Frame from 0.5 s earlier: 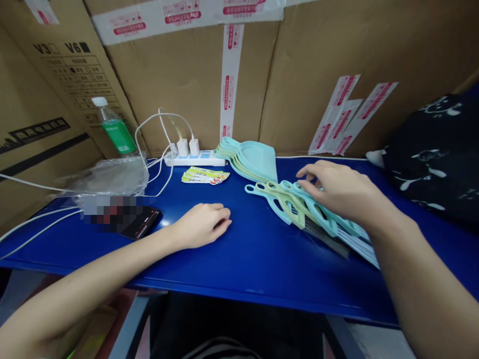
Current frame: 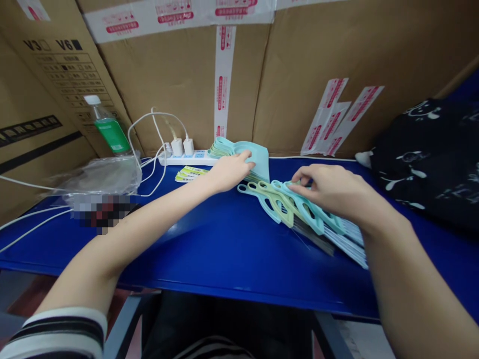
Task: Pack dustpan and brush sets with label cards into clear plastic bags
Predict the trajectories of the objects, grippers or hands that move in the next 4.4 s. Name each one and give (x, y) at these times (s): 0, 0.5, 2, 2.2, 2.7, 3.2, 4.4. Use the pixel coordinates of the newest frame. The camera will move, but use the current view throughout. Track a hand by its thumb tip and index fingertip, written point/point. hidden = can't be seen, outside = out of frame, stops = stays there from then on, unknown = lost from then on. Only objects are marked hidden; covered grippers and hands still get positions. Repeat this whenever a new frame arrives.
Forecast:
light blue dustpan: (251, 157) (253, 158) (233, 248) (231, 245) (224, 244) (224, 243) (228, 244)
light blue hand brush: (329, 214) (330, 213) (244, 205) (226, 215) (222, 230) (222, 237) (219, 236)
left hand: (244, 171)/(246, 170) (245, 167)/(246, 170) (230, 269)/(240, 269) (230, 271)/(239, 271) (227, 271)/(231, 273) (211, 247)/(215, 251) (197, 216)/(200, 225)
right hand: (289, 186)/(291, 188) (293, 191)/(289, 189) (205, 217)/(201, 212) (191, 223)/(188, 220) (183, 224)/(185, 219) (209, 234)/(195, 223) (204, 248)/(191, 216)

